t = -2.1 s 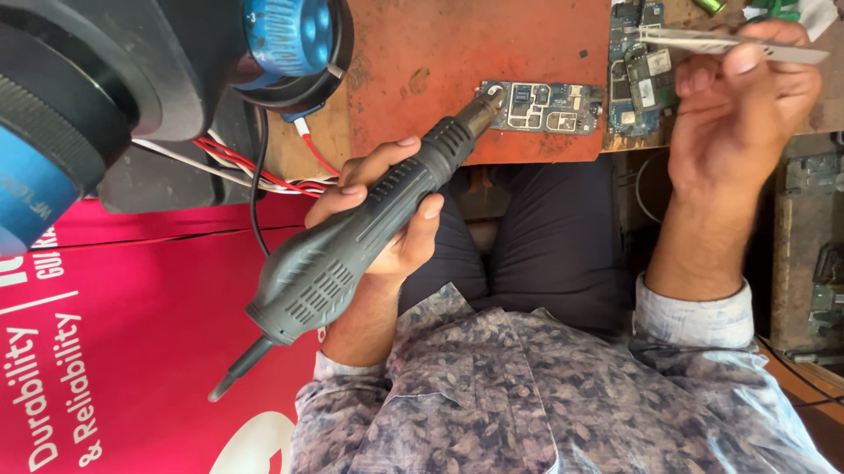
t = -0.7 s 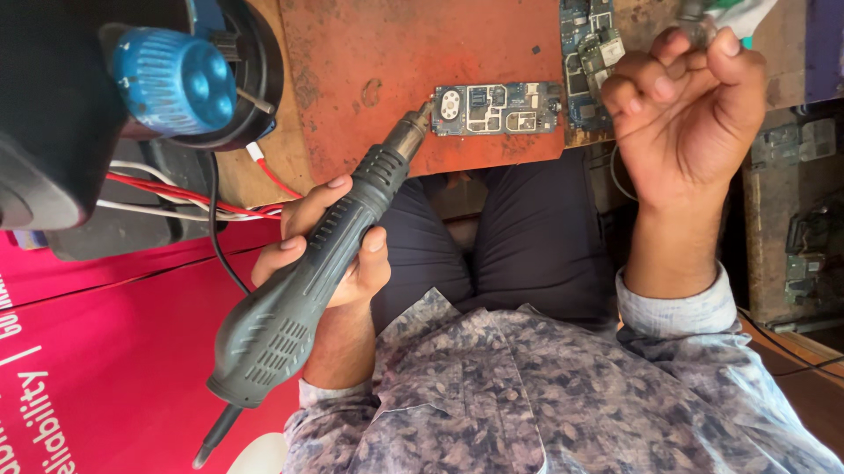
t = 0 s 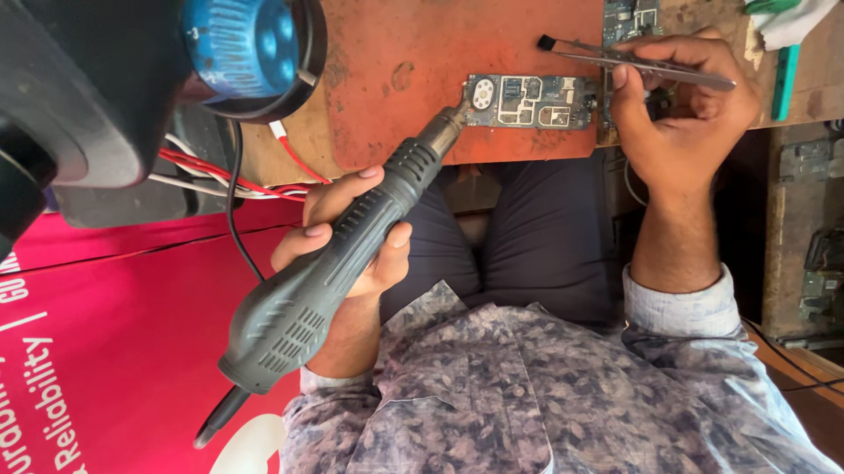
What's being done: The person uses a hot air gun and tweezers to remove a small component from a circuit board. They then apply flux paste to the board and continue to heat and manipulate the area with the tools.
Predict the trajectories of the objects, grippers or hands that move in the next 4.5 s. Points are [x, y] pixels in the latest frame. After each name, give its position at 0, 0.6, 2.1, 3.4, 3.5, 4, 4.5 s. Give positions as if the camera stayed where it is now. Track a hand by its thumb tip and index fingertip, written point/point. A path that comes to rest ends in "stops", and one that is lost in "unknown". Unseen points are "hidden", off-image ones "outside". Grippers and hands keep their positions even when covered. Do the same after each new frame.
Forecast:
metal tweezers: [640, 65] [638, 64] [772, 40] [712, 58] [712, 58] hidden hidden
left hand: [405, 219]/[325, 223] [406, 218]/[324, 217] [411, 229]/[328, 227] [414, 227]/[331, 227] [414, 227]/[331, 225] [423, 228]/[339, 226] [429, 230]/[343, 228]
right hand: [624, 65]/[648, 52] [622, 70]/[647, 53] [758, 64]/[749, 34] unknown

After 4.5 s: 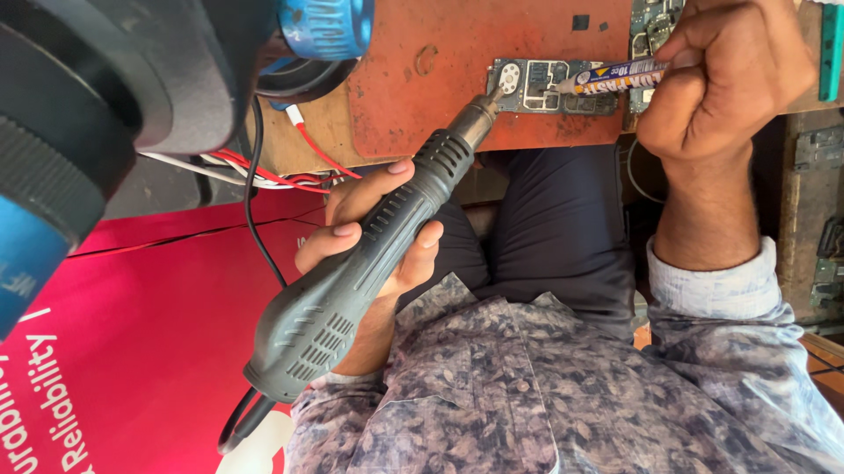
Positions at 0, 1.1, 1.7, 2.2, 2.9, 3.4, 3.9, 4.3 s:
flux paste syringe with green plunger: [640, 74] [636, 73] [630, 78] [628, 79] [626, 73] [697, 27] [670, 7] [693, 36]
right hand: [693, 45]/[684, 44] [672, 57]/[671, 49] [659, 62]/[664, 53] [651, 63]/[656, 55] [642, 61]/[654, 49] [818, 9]/[761, 27] [830, 3]/[750, 6] [837, 4]/outside

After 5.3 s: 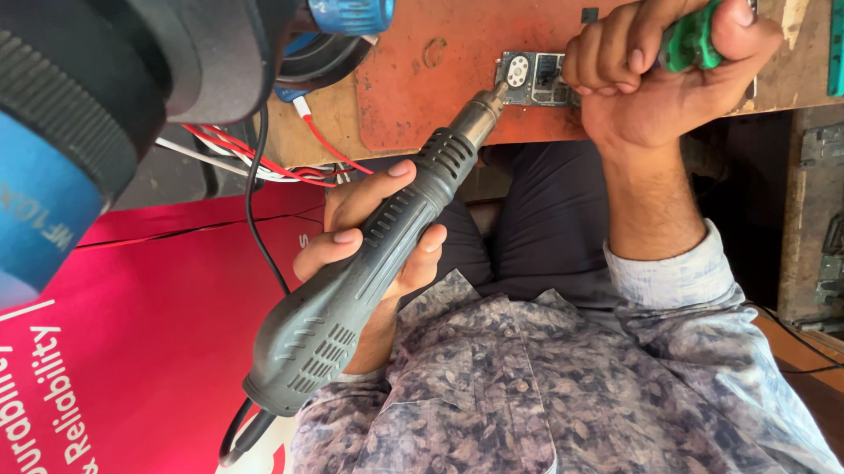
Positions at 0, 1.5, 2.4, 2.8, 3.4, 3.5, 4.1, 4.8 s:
flux paste syringe with green plunger: [666, 50] [660, 71] [649, 71] [648, 67] [681, 78] [740, 35] hidden hidden
left hand: [444, 225]/[358, 225] [449, 225]/[359, 223] [447, 224]/[359, 220] [447, 224]/[359, 222] [441, 226]/[356, 226] [438, 224]/[352, 224] [430, 223]/[348, 223] [424, 223]/[340, 222]
right hand: [757, 11]/[642, 73] [740, 34]/[635, 83] [723, 36]/[627, 83] [720, 30]/[626, 76] [741, 81]/[671, 76] [781, 53]/[738, 53] [755, 47]/[764, 37] [821, 65]/[805, 67]

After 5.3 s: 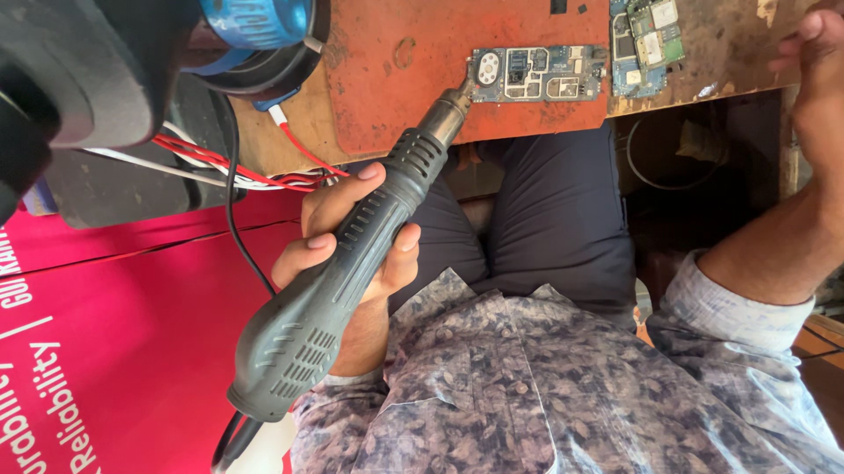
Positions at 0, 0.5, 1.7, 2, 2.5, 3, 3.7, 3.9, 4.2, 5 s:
dark gray hot air gun: [342, 254] [344, 254] [341, 267] [341, 269] [345, 263] [348, 256] [369, 139] [408, 47] outside outside
metal tweezers: hidden [775, 45] [633, 63] [623, 69] [620, 60] [619, 70] [645, 83] [643, 70] [640, 59] [659, 64]
left hand: [411, 222]/[323, 226] [415, 223]/[328, 229] [427, 231]/[332, 241] [428, 232]/[333, 244] [432, 228]/[337, 237] [432, 224]/[339, 224] [504, 122]/[470, 78] [525, 96]/[493, 66] [541, 66]/outside [543, 49]/outside
right hand: [825, 50]/[790, 52] [805, 49]/[777, 53] [609, 47]/[640, 42] [602, 49]/[632, 44] [593, 58]/[625, 44] [592, 76]/[614, 55] [585, 82]/[604, 63] [582, 75]/[600, 55] [587, 63]/[606, 44] [589, 71]/[604, 45]

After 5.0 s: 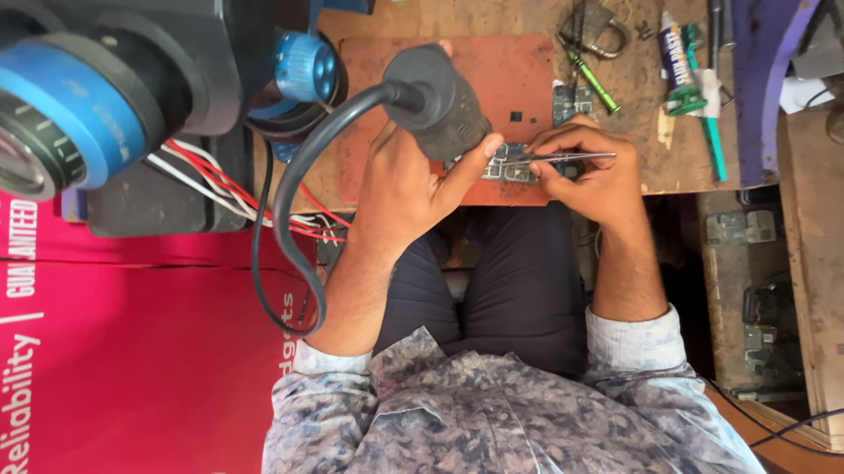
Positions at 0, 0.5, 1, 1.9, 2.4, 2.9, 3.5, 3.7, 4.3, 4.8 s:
dark gray hot air gun: [442, 108] [428, 118] [422, 123] [407, 139] [405, 144] [413, 146] [418, 143] [418, 146] [427, 145] [431, 144]
left hand: [491, 146]/[457, 92] [484, 151]/[460, 113] [478, 149]/[452, 121] [474, 162]/[457, 142] [475, 161]/[451, 133] [476, 163]/[456, 141] [473, 167]/[451, 143] [475, 165]/[457, 146] [476, 169]/[456, 151] [478, 167]/[443, 116]

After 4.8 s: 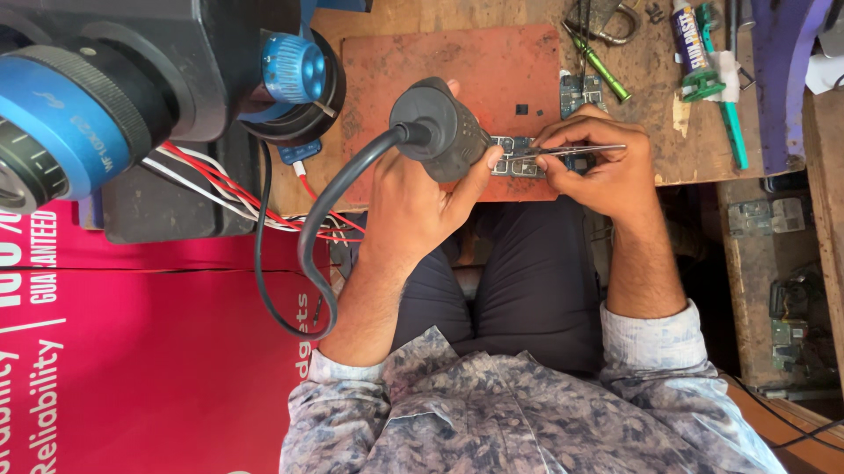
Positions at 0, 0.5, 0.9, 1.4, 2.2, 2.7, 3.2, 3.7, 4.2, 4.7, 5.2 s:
dark gray hot air gun: [443, 132] [443, 131] [432, 132] [438, 132] [455, 113] [474, 94] [480, 95] stops
left hand: [492, 157]/[457, 103] [492, 156]/[453, 99] [490, 156]/[472, 141] [489, 156]/[450, 97] [500, 151]/[460, 126] [513, 140]/[470, 94] [513, 140]/[450, 72] [508, 149]/[472, 99] [517, 147]/[455, 74] [509, 147]/[472, 102] [515, 147]/[458, 84]

